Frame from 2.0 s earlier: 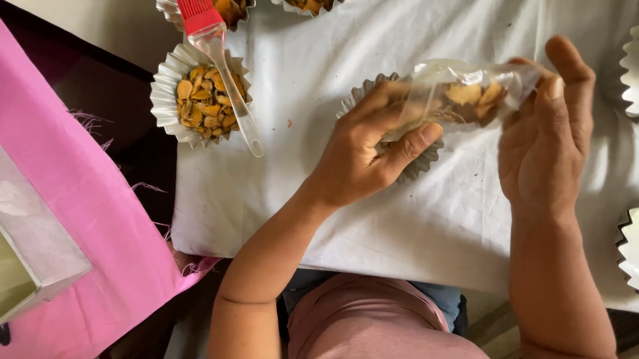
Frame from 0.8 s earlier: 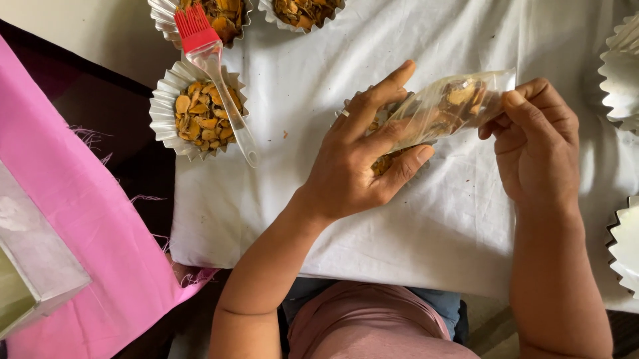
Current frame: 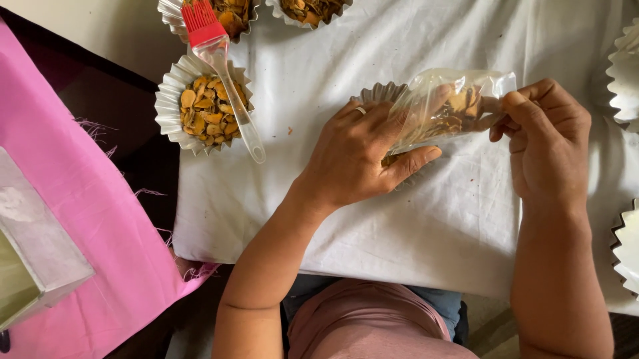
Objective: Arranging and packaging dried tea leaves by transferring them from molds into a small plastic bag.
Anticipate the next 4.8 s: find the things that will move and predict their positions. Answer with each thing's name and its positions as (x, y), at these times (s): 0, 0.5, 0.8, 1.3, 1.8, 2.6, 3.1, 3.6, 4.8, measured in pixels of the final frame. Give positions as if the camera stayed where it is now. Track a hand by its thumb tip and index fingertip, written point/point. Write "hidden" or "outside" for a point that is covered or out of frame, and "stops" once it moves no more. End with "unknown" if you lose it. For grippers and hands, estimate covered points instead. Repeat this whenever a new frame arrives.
small clear plastic bag: (454, 105) (447, 103) (457, 143) (496, 103) (474, 111) (464, 116) (456, 121) (458, 118) (457, 115)
bunch of dried tea leaves: (390, 153) (390, 153) (390, 153) hidden hidden (411, 120) (416, 116) (416, 111) (431, 117)
left hand: (437, 152)/(435, 98) (429, 143)/(432, 97) (450, 190)/(460, 147) (407, 160)/(422, 137) (395, 148)/(409, 134) (415, 134)/(417, 105) (419, 129)/(424, 99) (418, 124)/(412, 94) (423, 136)/(423, 114)
right hand: (511, 96)/(512, 113) (504, 117)/(524, 78) (422, 173)/(506, 93) (453, 131)/(529, 67) (447, 142)/(490, 76) (442, 144)/(482, 81) (428, 149)/(468, 88) (424, 148)/(473, 84) (423, 143)/(474, 83)

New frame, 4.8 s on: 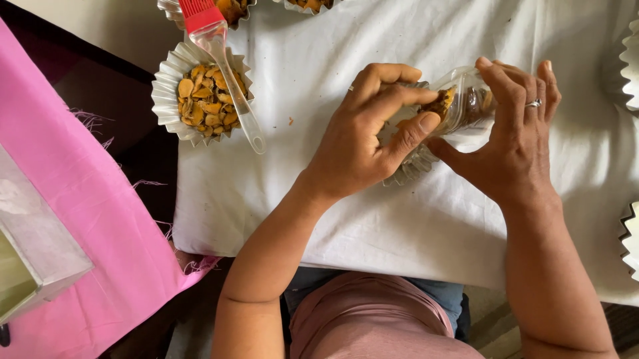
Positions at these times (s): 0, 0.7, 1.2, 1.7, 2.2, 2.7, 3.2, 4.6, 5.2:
small clear plastic bag: (464, 103) (461, 112) (463, 115) (491, 95) (485, 96) (485, 96) (477, 100) (467, 107) (474, 103)
bunch of dried tea leaves: (439, 103) (439, 116) hidden hidden hidden hidden hidden hidden hidden
left hand: (430, 124)/(430, 101) (430, 132)/(442, 112) (446, 173)/(457, 129) (393, 143)/(416, 142) (378, 147)/(398, 132) (381, 140)/(397, 136) (369, 138)/(387, 126) (400, 109)/(412, 83) (365, 146)/(384, 129)
right hand: (428, 133)/(483, 69) (422, 131)/(482, 75) (426, 146)/(486, 74) (444, 118)/(528, 54) (442, 121)/(521, 55) (441, 122)/(519, 57) (440, 127)/(511, 62) (430, 130)/(498, 64) (433, 128)/(506, 56)

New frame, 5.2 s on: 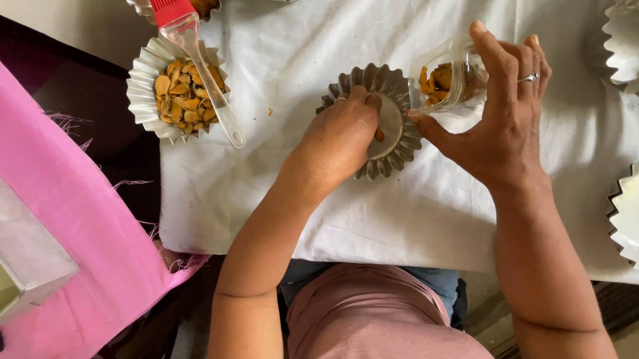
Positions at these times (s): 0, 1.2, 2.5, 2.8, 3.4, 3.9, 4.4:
small clear plastic bag: (449, 85) (441, 94) (462, 79) (462, 80) (442, 93) (449, 100) (452, 138)
left hand: (348, 135)/(367, 117) (412, 87)/(408, 70) (371, 130)/(384, 113) (370, 85)/(373, 78) (408, 99)/(402, 65) (426, 127)/(433, 96) (419, 153)/(432, 126)
right hand: (412, 113)/(477, 33) (411, 112)/(459, 45) (409, 110)/(496, 33) (412, 109)/(494, 34) (408, 113)/(473, 47) (413, 129)/(481, 49) (467, 111)/(430, 98)

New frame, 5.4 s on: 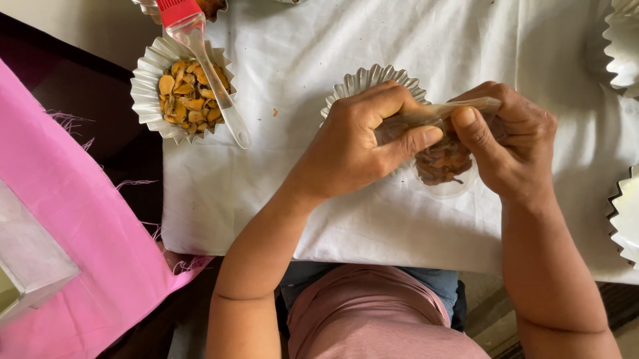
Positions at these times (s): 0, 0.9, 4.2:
fluted metal mold: (375, 120) (375, 120) (632, 205)
left hand: (437, 135)/(429, 125) (433, 131)/(409, 136) (333, 124)/(353, 123)
right hand: (460, 113)/(451, 114) (479, 115)/(457, 115) (602, 237)/(615, 222)

